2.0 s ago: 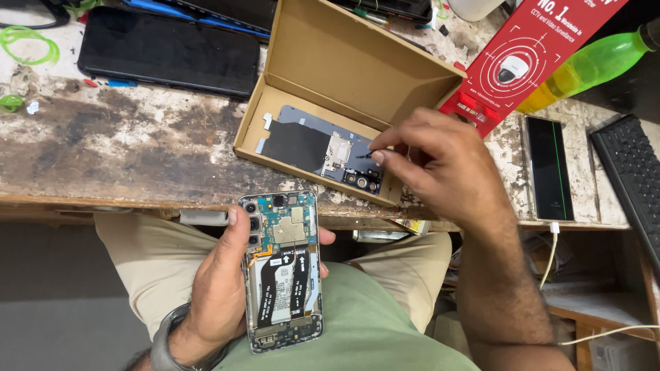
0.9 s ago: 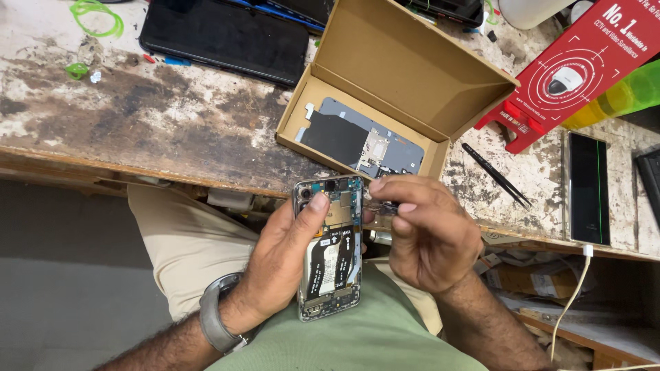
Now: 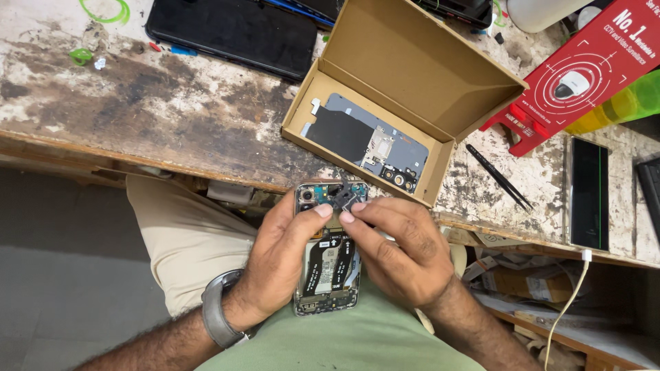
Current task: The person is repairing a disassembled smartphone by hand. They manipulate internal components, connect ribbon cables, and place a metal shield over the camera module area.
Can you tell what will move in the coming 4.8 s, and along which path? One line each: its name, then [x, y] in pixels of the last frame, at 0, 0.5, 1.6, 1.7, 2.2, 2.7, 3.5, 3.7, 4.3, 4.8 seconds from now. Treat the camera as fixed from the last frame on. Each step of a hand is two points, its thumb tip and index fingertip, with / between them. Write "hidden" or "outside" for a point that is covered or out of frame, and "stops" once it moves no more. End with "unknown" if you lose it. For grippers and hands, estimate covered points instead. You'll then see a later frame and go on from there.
disassembled smartphone: [328, 249] [328, 252] [327, 250] [324, 251] [322, 250] [315, 245] [314, 251] [316, 248] [320, 245] [322, 236]
small black cover bracket: [343, 197] [348, 210] [351, 216] [354, 216] [367, 226] [464, 173] hidden hidden hidden [462, 167]
metal shield with black charging coil sheet: [349, 136] [349, 136] [349, 136] [349, 136] [349, 136] [349, 136] [347, 138] [349, 133] [372, 115] [338, 249]
left hand: [323, 208]/[342, 195] [323, 208]/[341, 199] [333, 215]/[338, 203] [333, 216]/[339, 202] [330, 228]/[336, 209] [322, 220]/[326, 195] [323, 224]/[328, 201] [323, 237]/[328, 201] [325, 243]/[335, 204] [295, 199]/[331, 181]
right hand: [357, 228]/[349, 220] [343, 242]/[348, 232] [352, 240]/[369, 207] [352, 238]/[366, 209] [373, 243]/[392, 227] [468, 187]/[478, 175] [383, 167]/[394, 131] [379, 162]/[392, 124] [425, 126]/[430, 114] [382, 212]/[386, 218]

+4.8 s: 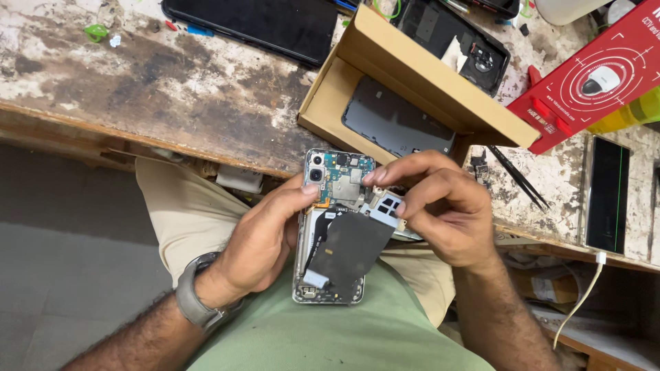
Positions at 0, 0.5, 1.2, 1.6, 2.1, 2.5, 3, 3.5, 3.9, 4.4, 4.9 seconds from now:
disassembled smartphone: [334, 227] [341, 229] [344, 227] [346, 226] [341, 229] [329, 222] [321, 211] [325, 208] [326, 211] [326, 209] [331, 199]
metal shield with black charging coil sheet: [353, 241] [338, 243] [343, 240] [345, 242] [341, 244] [328, 236] [319, 221] [324, 217] [323, 218] [323, 218] [330, 212]
phone back cover, white outside and grey inside: [397, 122] [397, 122] [397, 122] [397, 122] [397, 122] [397, 122] [408, 116] [403, 116] [436, 58] [436, 62] [389, 115]
left hand: [309, 188]/[345, 172] [343, 231]/[353, 185] [348, 232]/[357, 183] [348, 230]/[357, 182] [335, 206]/[356, 185] [324, 207]/[347, 187] [325, 193]/[345, 156] [329, 192]/[349, 166] [329, 191]/[352, 155] [329, 190]/[351, 156] [332, 182]/[354, 155]
right hand: [397, 205]/[402, 212] [391, 202]/[375, 194] [377, 215]/[370, 190] [377, 214]/[370, 192] [375, 215]/[376, 186] [507, 110]/[503, 90] [437, 169]/[443, 129] [434, 176]/[434, 129] [500, 98]/[491, 62] [490, 95]/[491, 60] [436, 131]/[428, 104]

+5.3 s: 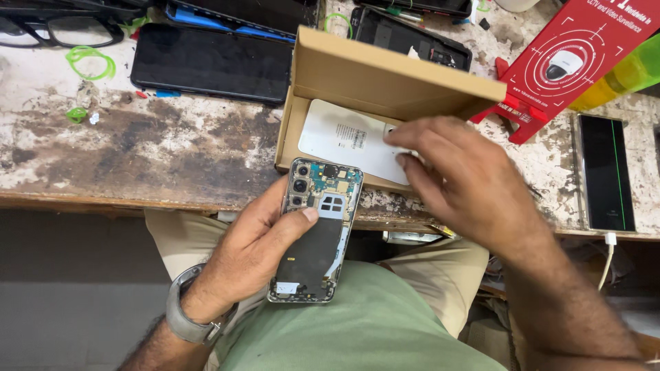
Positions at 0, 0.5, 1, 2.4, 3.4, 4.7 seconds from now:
disassembled smartphone: [315, 231] [323, 239] [331, 242] [328, 243] [323, 246] [315, 238]
metal shield with black charging coil sheet: [313, 246] [323, 253] [331, 256] [329, 258] [327, 264] [316, 254]
left hand: [310, 213]/[329, 191] [323, 219]/[341, 191] [335, 234]/[345, 195] [327, 222]/[339, 201] [329, 229]/[333, 204] [323, 213]/[332, 202]
right hand: [402, 162]/[396, 141] [381, 210]/[377, 175] [367, 205]/[365, 172] [368, 203]/[357, 171] [349, 234]/[348, 173] [464, 180]/[474, 163]

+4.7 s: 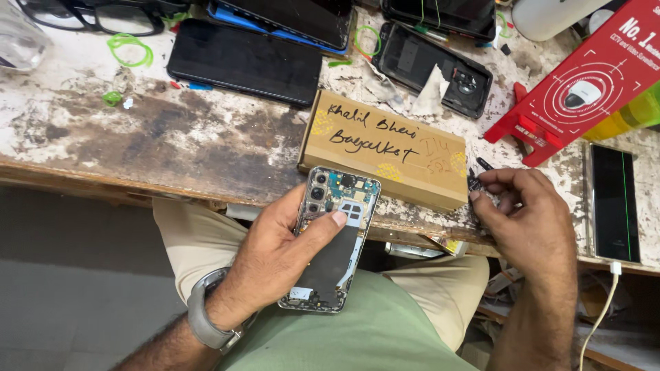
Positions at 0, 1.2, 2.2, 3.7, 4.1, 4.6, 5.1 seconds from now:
disassembled smartphone: [329, 240] [342, 251] [344, 250] stops
small black cover bracket: [474, 182] [367, 201] [372, 204] [371, 207] [369, 205] [372, 203] [365, 203]
metal shield with black charging coil sheet: [329, 257] [344, 270] [345, 269] [348, 276] stops
left hand: [339, 217]/[348, 207] [359, 229]/[362, 209] [363, 226]/[368, 200] [361, 231]/[363, 195] [362, 233]/[363, 199] stops
right hand: [475, 199]/[486, 183] [385, 213]/[382, 195] [391, 217]/[384, 197] [406, 223]/[387, 199] [405, 219]/[388, 195] [390, 224]/[386, 192] [385, 226]/[377, 193]

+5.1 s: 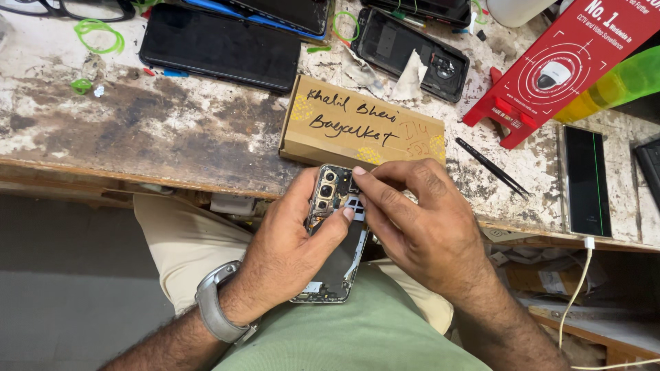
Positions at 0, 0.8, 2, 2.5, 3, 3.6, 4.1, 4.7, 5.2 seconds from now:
disassembled smartphone: [332, 235] [329, 240] hidden hidden hidden [347, 219] [349, 220] [345, 219] [344, 222]
small black cover bracket: [348, 183] [354, 192] hidden hidden hidden [373, 166] [374, 169] [371, 168] [371, 175]
metal shield with black charging coil sheet: [335, 255] [330, 255] hidden hidden hidden [351, 234] [353, 234] [348, 231] [348, 233]
left hand: [347, 213]/[344, 184] [335, 193]/[336, 196] unknown

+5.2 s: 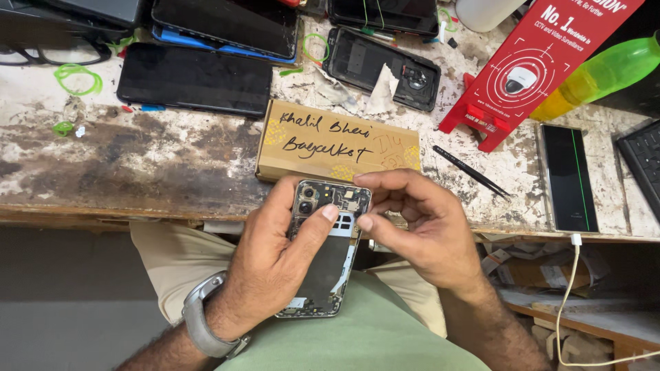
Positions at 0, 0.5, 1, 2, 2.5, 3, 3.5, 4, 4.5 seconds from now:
disassembled smartphone: [323, 249] [331, 245] [333, 247] [322, 239] [341, 206] [345, 199] [343, 206] stops
small black cover bracket: [349, 199] [356, 197] [356, 196] [353, 179] [433, 147] [379, 121] [399, 119] [381, 102] [382, 98]
metal shield with black charging coil sheet: [326, 263] [332, 259] [334, 261] [322, 257] [340, 221] [344, 214] [341, 220] stops
left hand: [329, 210]/[330, 186] [338, 215]/[340, 200] [334, 214]/[337, 202] [332, 210]/[321, 177] [346, 184]/[350, 151] [353, 177]/[358, 140] [347, 187]/[352, 154] [347, 185]/[352, 154] [342, 178]/[351, 151]
right hand: [364, 224]/[362, 182] [368, 209]/[371, 183] [371, 208]/[374, 183] [366, 193]/[379, 180] [439, 170]/[442, 165] [393, 164]/[400, 126] [407, 160]/[411, 134] [371, 177]/[392, 121] [371, 176]/[392, 119]

